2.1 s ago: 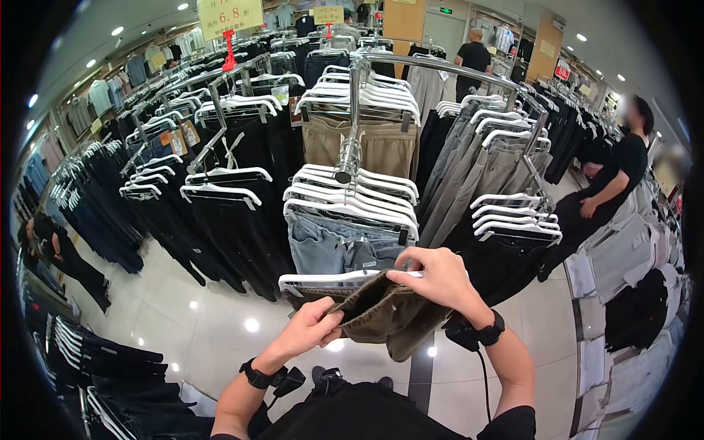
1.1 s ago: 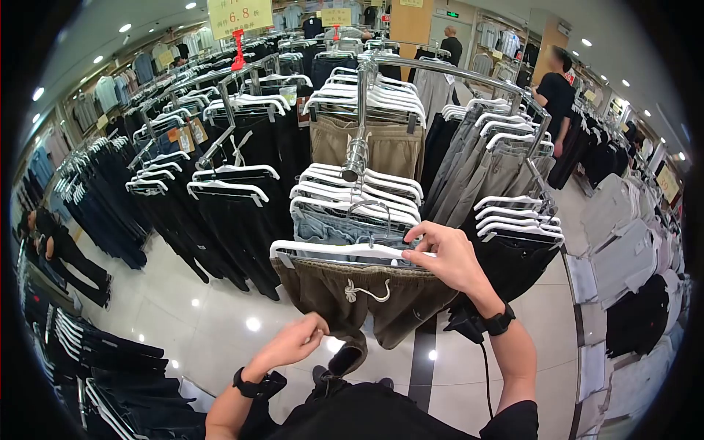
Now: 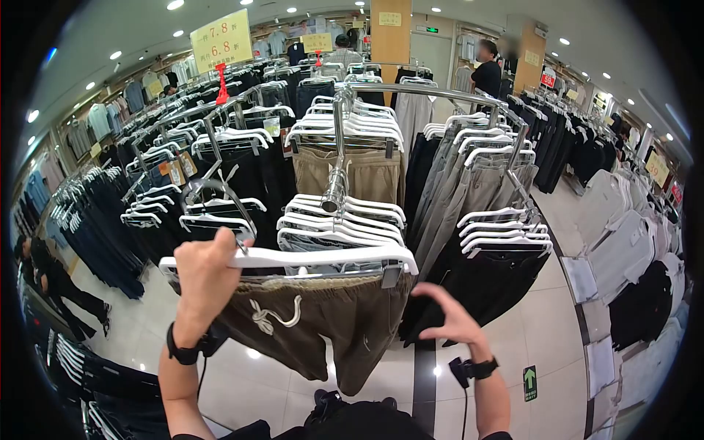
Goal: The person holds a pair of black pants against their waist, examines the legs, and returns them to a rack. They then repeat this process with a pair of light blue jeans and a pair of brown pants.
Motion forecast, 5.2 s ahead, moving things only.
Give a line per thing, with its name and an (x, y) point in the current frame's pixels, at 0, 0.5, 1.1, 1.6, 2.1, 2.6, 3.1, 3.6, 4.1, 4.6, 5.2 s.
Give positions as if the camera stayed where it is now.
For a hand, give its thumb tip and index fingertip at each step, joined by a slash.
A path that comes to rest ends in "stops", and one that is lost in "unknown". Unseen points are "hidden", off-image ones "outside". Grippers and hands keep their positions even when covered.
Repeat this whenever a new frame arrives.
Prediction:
brown drawstring pants on a white hanger: (317, 319) (299, 251) (285, 227) (304, 250) (343, 315) (343, 330) (328, 329) (310, 324) (264, 323) (229, 329) (225, 332)
left hand: (246, 242)/(223, 253) (163, 114)/(143, 116) (140, 62)/(123, 71) (179, 154)/(154, 157) (305, 298)/(282, 287) (339, 306)/(321, 293) (337, 294)/(320, 298) (303, 297)/(304, 299) (249, 309)/(254, 303) (217, 320)/(216, 315) (211, 320)/(209, 319)
right hand: (418, 336)/(420, 290) (366, 355)/(375, 352) (425, 391)/(427, 387) (419, 342)/(414, 331) (360, 317)/(357, 280) (337, 312)/(343, 277) (334, 304)/(338, 286) (324, 285)/(311, 288) (293, 286)/(278, 287) (254, 294)/(255, 299) (236, 320)/(233, 299)

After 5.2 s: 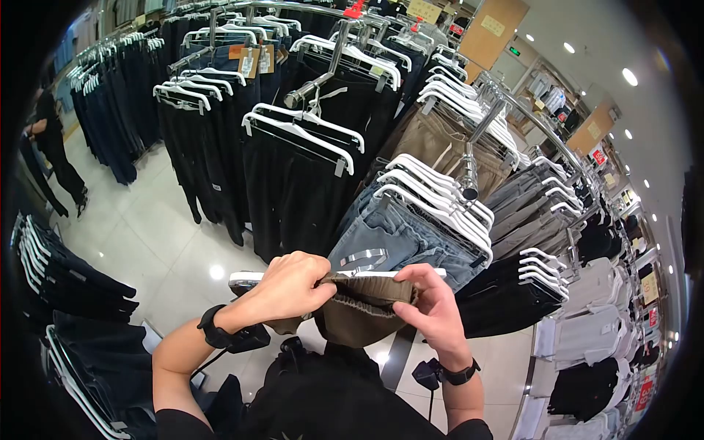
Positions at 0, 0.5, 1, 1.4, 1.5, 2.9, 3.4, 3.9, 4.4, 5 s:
brown drawstring pants on a white hanger: (357, 311) (364, 306) (386, 297) (405, 289) (411, 288) (465, 263) (451, 285) (448, 298) (465, 322) (509, 326)
left hand: (324, 286)/(314, 281) (337, 286)/(323, 282) (341, 275)/(331, 268) (373, 272)/(362, 265) (372, 269)/(365, 259) (436, 208)/(416, 193) (448, 242)/(434, 221) (460, 262)/(460, 242) (499, 296)/(505, 281) (502, 233)/(500, 245)
right hand: (397, 304)/(401, 274) (401, 300)/(403, 284) (446, 299)/(447, 286) (437, 309)/(436, 298) (432, 312)/(432, 301) (423, 335)/(424, 328) (468, 296)/(464, 294) (453, 318)/(455, 309) (462, 330)/(466, 325) (506, 366)/(500, 360)

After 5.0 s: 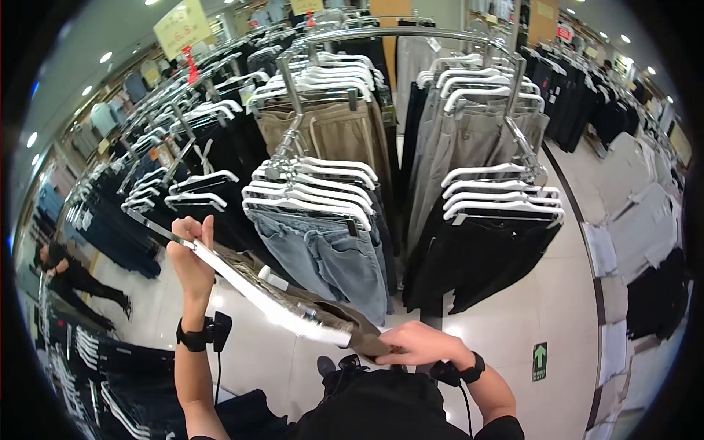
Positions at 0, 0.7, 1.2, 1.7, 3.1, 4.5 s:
brown drawstring pants on a white hanger: (313, 309) (288, 349) (279, 350) (300, 351) (332, 337) (354, 337)
left hand: (206, 218)/(196, 233) (274, 300)/(261, 240) (273, 357)/(264, 287) (192, 319)/(199, 313) (236, 301)/(215, 301) (317, 321)/(284, 331)
right hand: (382, 361)/(384, 350) (313, 248)/(298, 202) (301, 301)/(322, 267) (333, 288)/(364, 261) (410, 290)/(407, 262) (398, 309)/(395, 312)

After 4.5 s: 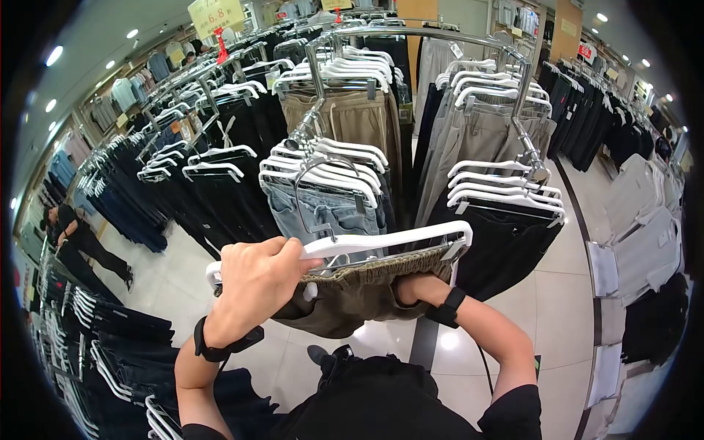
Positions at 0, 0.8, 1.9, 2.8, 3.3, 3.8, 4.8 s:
brown drawstring pants on a white hanger: (350, 299) (374, 297) (386, 302) (388, 300) (387, 299) (364, 291) (351, 281)
left hand: (317, 261)/(286, 266) (347, 258)/(316, 264) (364, 268)/(334, 271) (357, 273)/(334, 275) (360, 268)/(329, 272) (336, 262)/(306, 265) (317, 273)/(294, 269)
right hand: (395, 286)/(393, 288) (326, 323)/(322, 316) (332, 326)/(333, 325) (343, 333)/(345, 332) (340, 335)/(335, 333) (350, 342)/(344, 332) (425, 270)/(430, 234)

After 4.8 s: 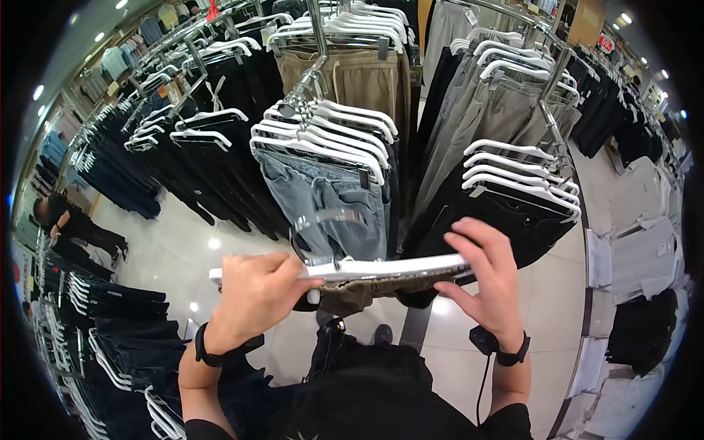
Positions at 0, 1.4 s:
brown drawstring pants on a white hanger: (357, 295) (326, 302)
left hand: (317, 281)/(289, 278) (267, 322)/(264, 320)
right hand: (443, 281)/(456, 245) (359, 368)/(370, 367)

